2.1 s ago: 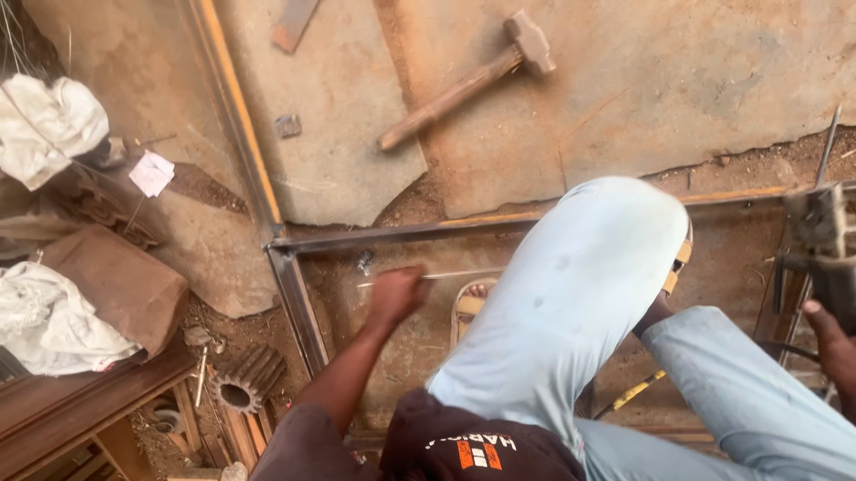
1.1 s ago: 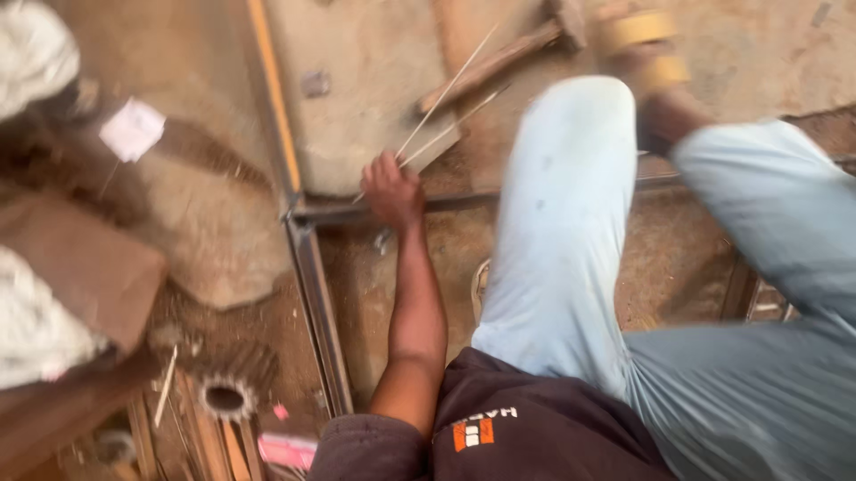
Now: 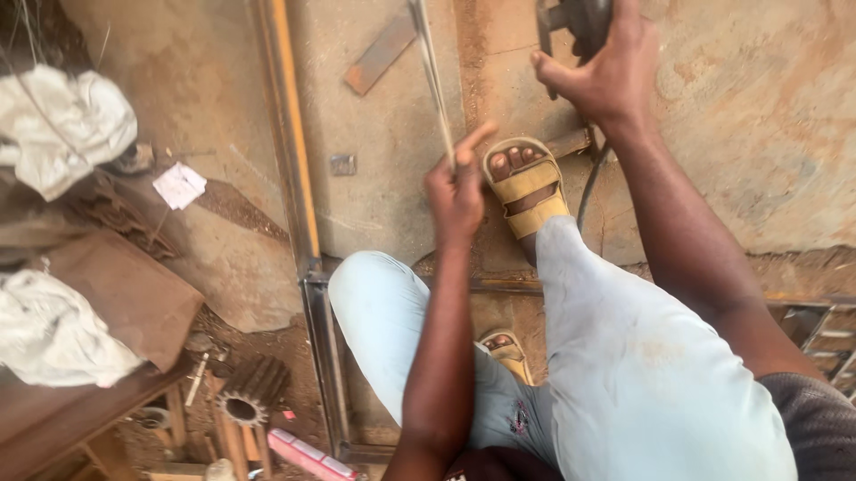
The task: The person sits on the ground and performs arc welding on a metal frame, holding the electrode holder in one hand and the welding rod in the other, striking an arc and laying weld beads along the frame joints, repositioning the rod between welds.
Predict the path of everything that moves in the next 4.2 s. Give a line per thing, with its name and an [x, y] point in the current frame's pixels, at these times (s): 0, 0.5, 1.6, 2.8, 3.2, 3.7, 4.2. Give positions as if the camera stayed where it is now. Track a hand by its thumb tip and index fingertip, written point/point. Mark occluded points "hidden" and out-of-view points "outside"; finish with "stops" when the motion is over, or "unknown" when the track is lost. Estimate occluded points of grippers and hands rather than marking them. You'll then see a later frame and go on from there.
bunch of thin welding rods: [432, 73] [470, 38] [481, 44] [504, 43] [510, 37] [509, 33] [566, 7]
black electrode holder with cable: [579, 27] [563, 10] [560, 11] [597, 23] [599, 19] [600, 17] [644, 22]
left hand: [466, 155]/[483, 130] [509, 104]/[517, 79] [511, 103]/[523, 77] [539, 103]/[546, 67] [538, 95]/[547, 65] [540, 98]/[548, 67] [571, 108]/[589, 69]
right hand: [542, 54]/outside [522, 52]/outside [523, 53]/outside [555, 60]/outside [556, 54]/outside [557, 55]/outside [611, 15]/outside

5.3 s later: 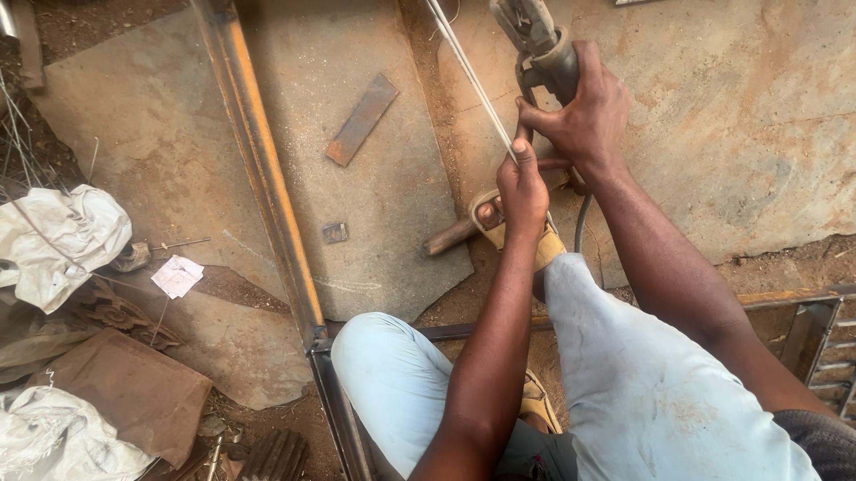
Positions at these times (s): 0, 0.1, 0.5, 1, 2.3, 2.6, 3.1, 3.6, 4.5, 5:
bunch of thin welding rods: [479, 87] [478, 88] [476, 89] [477, 91] [477, 93] [479, 95] [501, 88] [507, 96] [534, 103] [421, 155]
black electrode holder with cable: [548, 59] [548, 61] [547, 61] [546, 62] [547, 60] [547, 58] [573, 66] [579, 58] [588, 51] [623, 52]
left hand: [518, 143]/[522, 113] [518, 145]/[522, 112] [517, 147]/[519, 120] [516, 147]/[519, 120] [515, 140]/[520, 117] [516, 139]/[528, 124] [533, 143]/[539, 114] [541, 136]/[541, 108] [563, 147]/[564, 113] [495, 170]/[501, 132]
right hand: [516, 93]/[562, 39] [519, 96]/[563, 44] [522, 100]/[564, 55] [519, 100]/[559, 51] [520, 98]/[553, 55] [521, 102]/[551, 58] [540, 105]/[586, 60] [543, 93]/[589, 48] [559, 91]/[608, 37] [579, 95]/[616, 57]

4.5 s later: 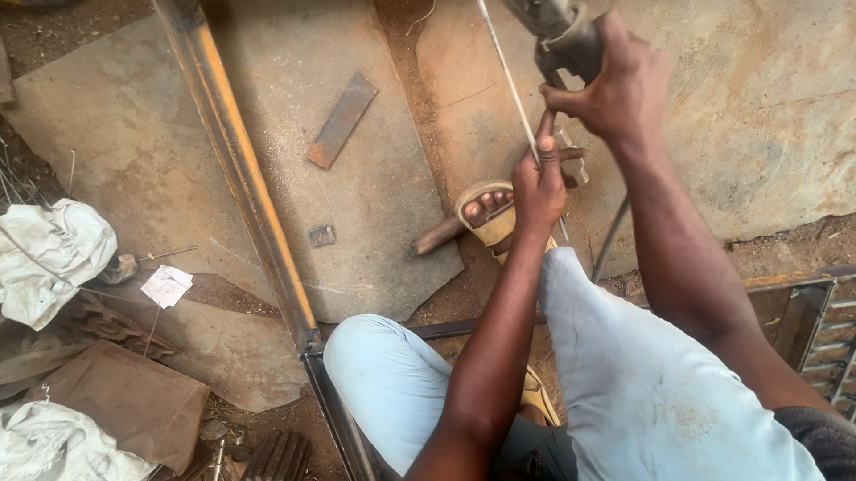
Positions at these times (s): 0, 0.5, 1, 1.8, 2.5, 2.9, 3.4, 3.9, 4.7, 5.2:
bunch of thin welding rods: [516, 96] [403, 155] [425, 141] [420, 137] [423, 137] [427, 139] [415, 147] [376, 177] [435, 120] [439, 117]
black electrode holder with cable: [570, 40] [604, 41] [570, 47] [566, 43] [569, 40] [568, 41] [555, 69] [515, 26] [466, 57] [464, 51]
left hand: [546, 141]/[548, 105] [477, 169]/[484, 128] [486, 168]/[494, 131] [477, 164]/[491, 129] [479, 165]/[493, 129] [480, 167]/[495, 132] [474, 171]/[484, 133] [439, 195]/[456, 160] [461, 138]/[477, 100] [462, 131]/[481, 96]
right hand: [541, 83]/[590, 25] [560, 88]/[597, 46] [529, 80]/[578, 36] [527, 80]/[568, 40] [531, 80]/[570, 38] [532, 78]/[565, 38] [522, 105]/[563, 59] [513, 66]/[525, 10] [474, 84]/[475, 22] [476, 77]/[475, 20]

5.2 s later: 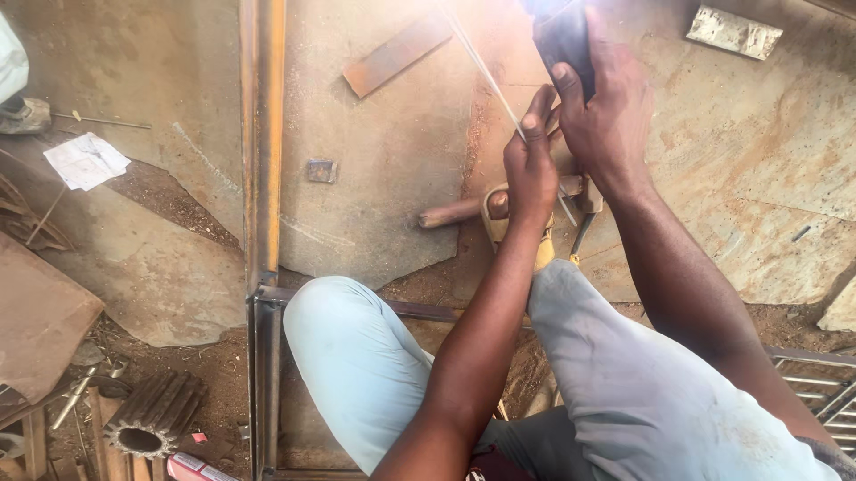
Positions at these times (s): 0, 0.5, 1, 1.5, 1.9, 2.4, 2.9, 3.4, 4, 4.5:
bunch of thin welding rods: [499, 94] [501, 92] [515, 91] [516, 88] [516, 88] [511, 85] [509, 80] [510, 77] [498, 79] [530, 104]
black electrode holder with cable: [564, 37] [540, 46] [556, 34] [557, 31] [558, 32] [556, 31] [557, 28] [557, 23] [540, 44] [634, 118]
left hand: [527, 118]/[541, 89] [529, 117]/[541, 85] [541, 109]/[550, 83] [542, 106]/[554, 82] [543, 108]/[553, 87] [541, 105]/[553, 80] [540, 101]/[552, 76] [541, 100]/[552, 73] [535, 112]/[539, 79] [580, 157]/[577, 108]
right hand: [561, 70]/[593, 11] [548, 81]/[566, 24] [552, 62]/[585, 4] [553, 57]/[586, 0] [558, 62]/[583, 12] [558, 59]/[585, 1] [552, 51]/outside [552, 48]/outside [549, 74]/[565, 16] [670, 105]/[641, 79]

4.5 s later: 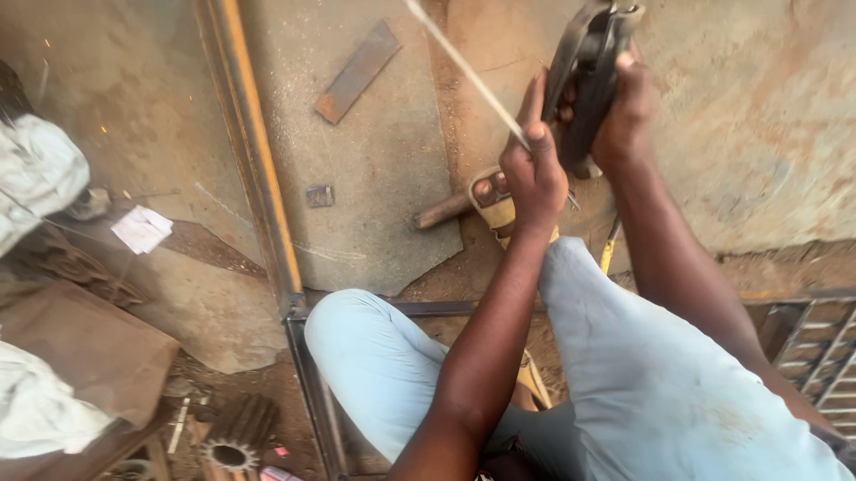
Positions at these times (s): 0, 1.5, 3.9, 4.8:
bunch of thin welding rods: [481, 88] [503, 68] [204, 125] outside
black electrode holder with cable: [593, 73] [567, 45] outside outside
left hand: [537, 127]/[536, 79] [534, 80]/[535, 44] [314, 189]/[340, 151] [279, 4]/outside
right hand: [621, 51]/[592, 32] outside outside outside

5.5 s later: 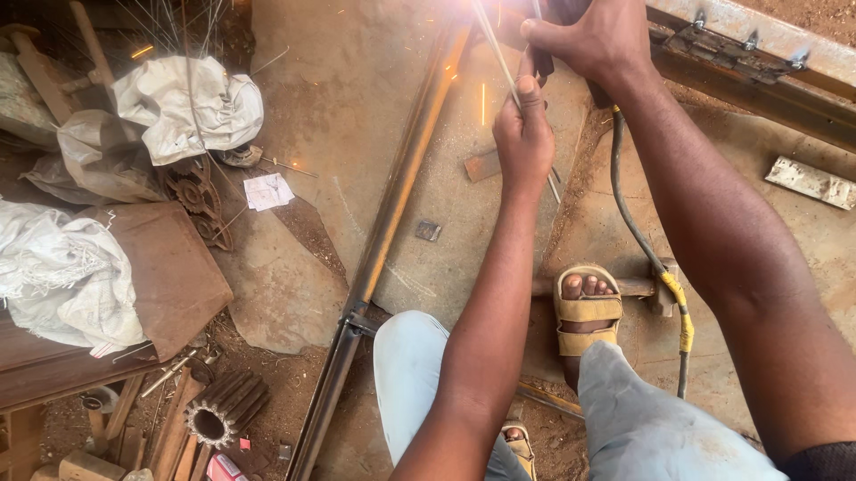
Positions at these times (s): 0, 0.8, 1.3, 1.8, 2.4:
left hand: [527, 80]/[530, 57] [527, 79]/[530, 58] [530, 82]/[538, 74] [530, 80]/[548, 79] [533, 81]/[549, 76]

